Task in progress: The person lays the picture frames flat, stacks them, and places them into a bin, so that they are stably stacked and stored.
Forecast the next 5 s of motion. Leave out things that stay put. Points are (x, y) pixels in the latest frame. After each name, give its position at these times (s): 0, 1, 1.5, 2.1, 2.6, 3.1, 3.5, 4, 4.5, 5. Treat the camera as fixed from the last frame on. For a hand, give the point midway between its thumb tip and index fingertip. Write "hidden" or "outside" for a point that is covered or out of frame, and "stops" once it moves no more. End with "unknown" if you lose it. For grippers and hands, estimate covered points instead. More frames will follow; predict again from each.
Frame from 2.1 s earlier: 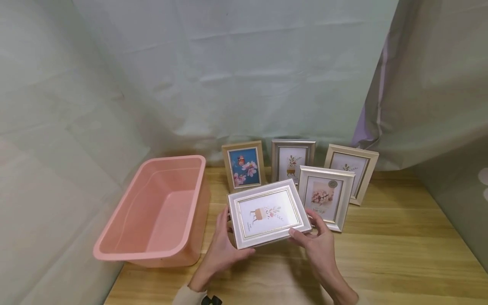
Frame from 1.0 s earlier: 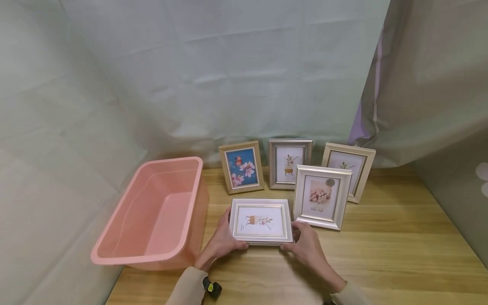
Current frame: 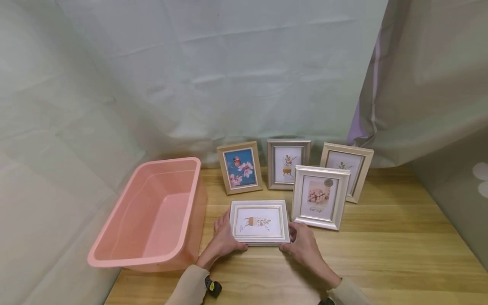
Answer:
white-silver picture frame with pink bouquet print: (319, 197) (319, 197) (319, 197) (319, 197) (321, 198) (322, 192) (310, 187) (294, 203) (294, 203) (286, 204)
left hand: (232, 229) (232, 229) (231, 229) (231, 230) (230, 229) (229, 221) (240, 210) (247, 207) (246, 212) (245, 220)
right hand: (276, 239) (326, 187) (331, 178) (330, 180) (334, 179) (341, 177) (337, 180) (323, 196) (320, 197) (310, 201)

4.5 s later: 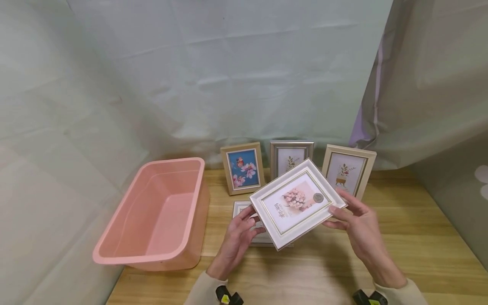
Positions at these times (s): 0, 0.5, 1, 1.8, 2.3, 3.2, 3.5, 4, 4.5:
white-silver picture frame with pink bouquet print: (297, 203) (289, 204) (274, 206) (264, 212) (262, 218) (260, 221) stops
left hand: (249, 212) (249, 220) (238, 220) (232, 219) (234, 223) (232, 227) (231, 228) (229, 230) (229, 231)
right hand: (323, 198) (313, 202) (295, 215) (281, 228) (278, 235) (277, 239) (278, 238) (266, 186) (243, 153)

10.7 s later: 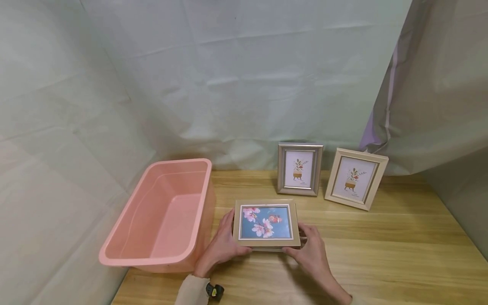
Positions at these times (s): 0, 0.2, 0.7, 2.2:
right hand: (282, 238) (282, 238) (282, 238) (304, 149)

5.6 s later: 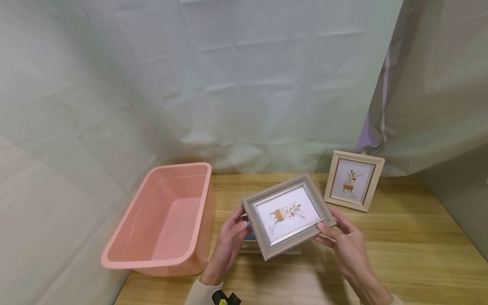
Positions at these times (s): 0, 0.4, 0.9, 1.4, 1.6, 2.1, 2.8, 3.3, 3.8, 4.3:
dark gray metallic picture frame with vase print: (287, 215) (285, 215) (279, 215) (276, 214) (274, 213) (271, 217) (268, 221) stops
left hand: (241, 213) (243, 222) (242, 228) (238, 227) (237, 226) (235, 226) (235, 229) (235, 228) (234, 229) (231, 227)
right hand: (313, 214) (312, 217) (303, 221) (296, 226) (294, 227) (288, 232) (285, 236) (283, 236) (283, 236) (295, 233)

